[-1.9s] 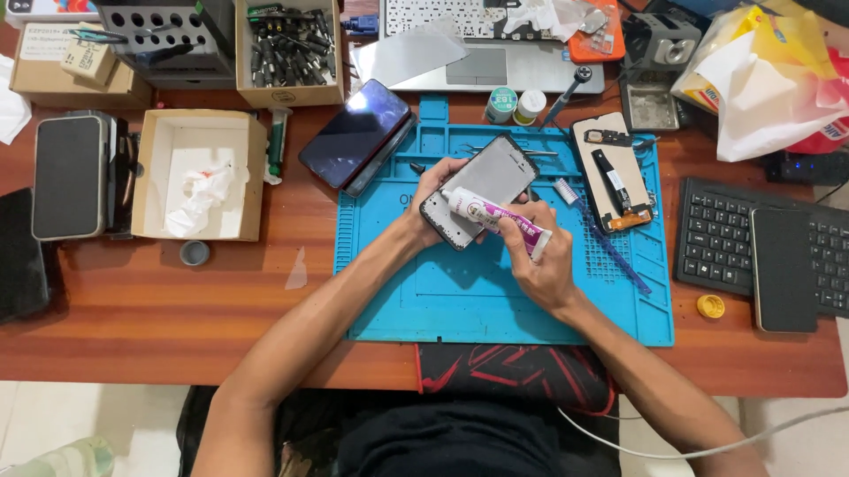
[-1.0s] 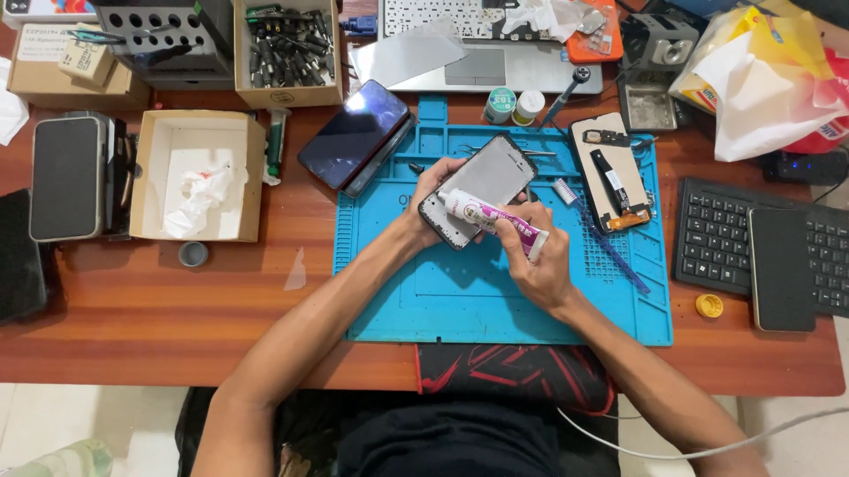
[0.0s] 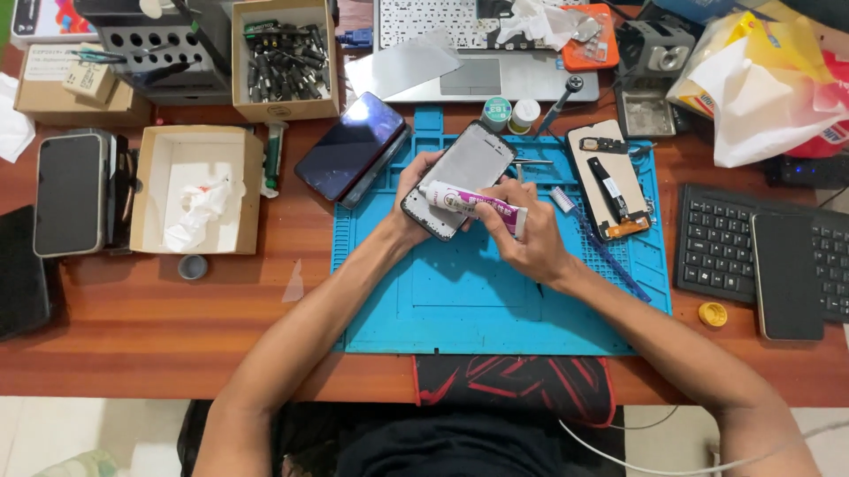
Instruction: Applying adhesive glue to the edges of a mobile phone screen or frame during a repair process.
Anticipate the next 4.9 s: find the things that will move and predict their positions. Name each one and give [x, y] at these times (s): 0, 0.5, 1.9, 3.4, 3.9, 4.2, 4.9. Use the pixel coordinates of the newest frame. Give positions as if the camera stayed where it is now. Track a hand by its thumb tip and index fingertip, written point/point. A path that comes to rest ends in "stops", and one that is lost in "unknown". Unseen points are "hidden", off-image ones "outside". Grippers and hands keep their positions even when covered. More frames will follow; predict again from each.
phone frame with silver backplate: [458, 180] [459, 182] [460, 180] [494, 183] stops
white and purple glue tube: [475, 207] [471, 215] [468, 215] [509, 163] stops
left hand: [449, 152]/[469, 169] [459, 140]/[487, 164] [448, 151]/[469, 171] [480, 212]/[485, 153] stops
right hand: [478, 206]/[478, 201] [473, 213]/[472, 206] [471, 215]/[469, 209] [508, 165]/[508, 160] stops

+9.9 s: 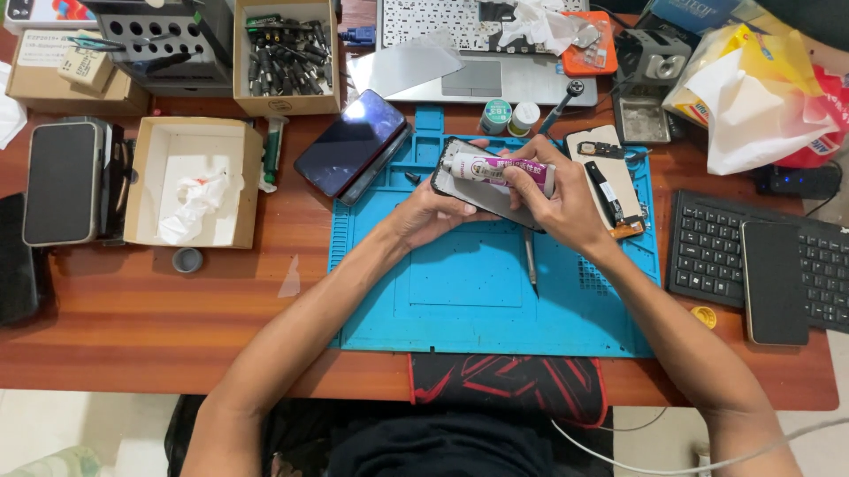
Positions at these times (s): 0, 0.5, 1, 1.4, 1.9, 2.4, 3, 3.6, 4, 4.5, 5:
white and purple glue tube: [501, 172] [500, 174] [498, 179] [497, 180] [497, 184] [496, 184] [498, 183] [501, 184] [501, 182] [505, 183] [548, 138]
right hand: [507, 169]/[500, 164] [505, 170]/[499, 168] [504, 175]/[499, 175] [503, 178]/[499, 179] [503, 181]/[497, 180] [503, 180]/[497, 181] [501, 178]/[494, 177] [506, 181]/[499, 179] [505, 178]/[499, 174] [508, 180]/[502, 175] [559, 132]/[560, 134]

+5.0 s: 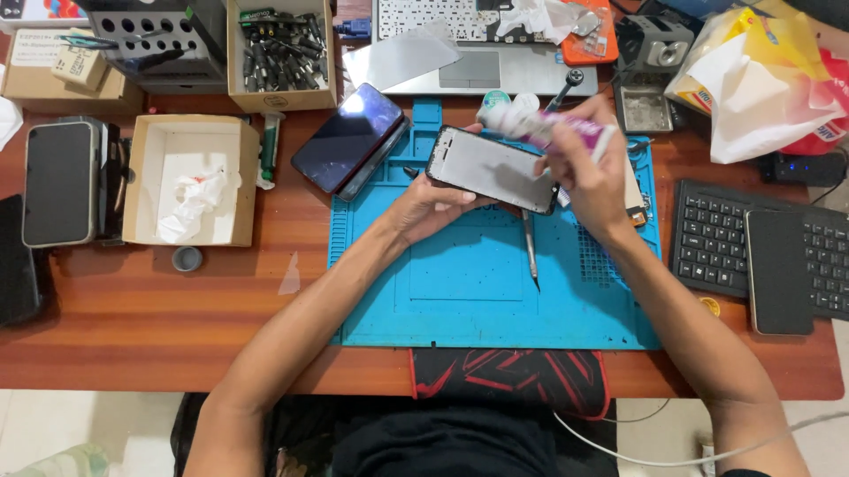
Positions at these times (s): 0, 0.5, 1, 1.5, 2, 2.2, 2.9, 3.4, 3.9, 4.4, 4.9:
phone frame with silver backplate: [492, 171] [490, 169] [475, 170] [469, 199] [463, 210] stops
white and purple glue tube: [547, 130] [593, 102] [574, 142] [565, 180] [523, 202] [515, 198] stops
left hand: [479, 201]/[483, 136] [406, 126]/[469, 130] [411, 130]/[456, 137] [439, 140]/[502, 164] [450, 150]/[502, 160] [450, 146]/[502, 150] [452, 148]/[505, 149] [455, 150]/[508, 150] [456, 149]/[512, 157] [456, 150]/[512, 154] [457, 148]/[514, 160]
right hand: [558, 123]/[559, 125] [614, 97]/[605, 96] [581, 158]/[588, 140] [578, 192]/[581, 175] [528, 209]/[536, 193] [519, 214]/[527, 199] [522, 207]/[529, 195] stops

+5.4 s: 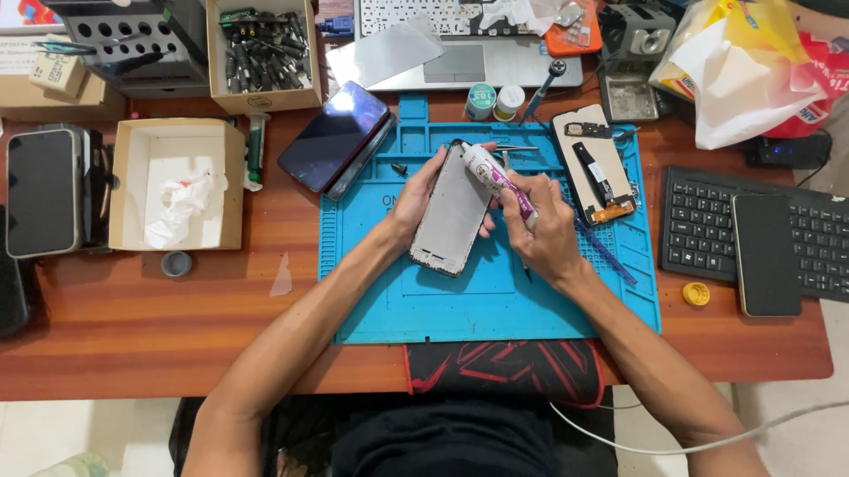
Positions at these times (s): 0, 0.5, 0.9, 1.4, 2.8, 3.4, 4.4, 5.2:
left hand: [443, 142]/[501, 149] [442, 142]/[498, 145] [442, 144]/[495, 158] [439, 137]/[493, 161] [446, 141]/[501, 167] [447, 143]/[500, 164] [446, 147]/[500, 156] [444, 147]/[499, 152]

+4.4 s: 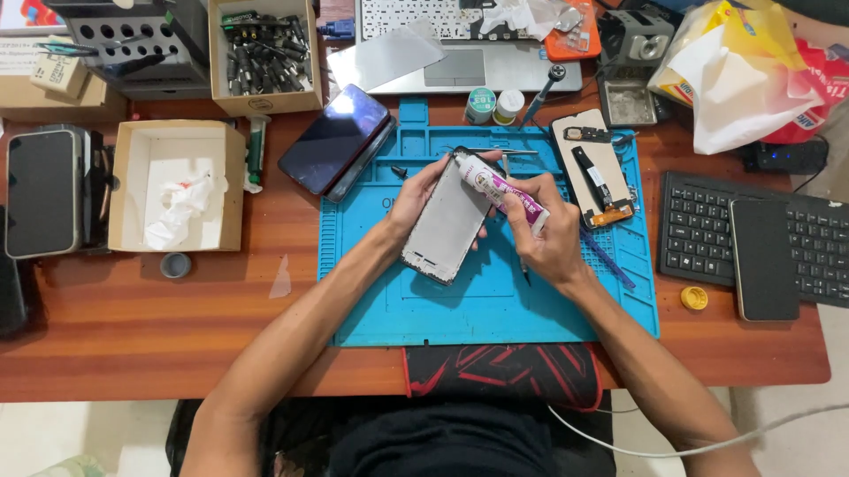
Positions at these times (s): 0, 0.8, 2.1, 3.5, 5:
white and purple glue tube: [503, 192] [498, 195] [495, 197] [487, 211] [481, 218]
right hand: [507, 199]/[508, 189] [504, 202]/[505, 191] [499, 202]/[498, 193] [494, 214]/[489, 207] [491, 223]/[487, 215]

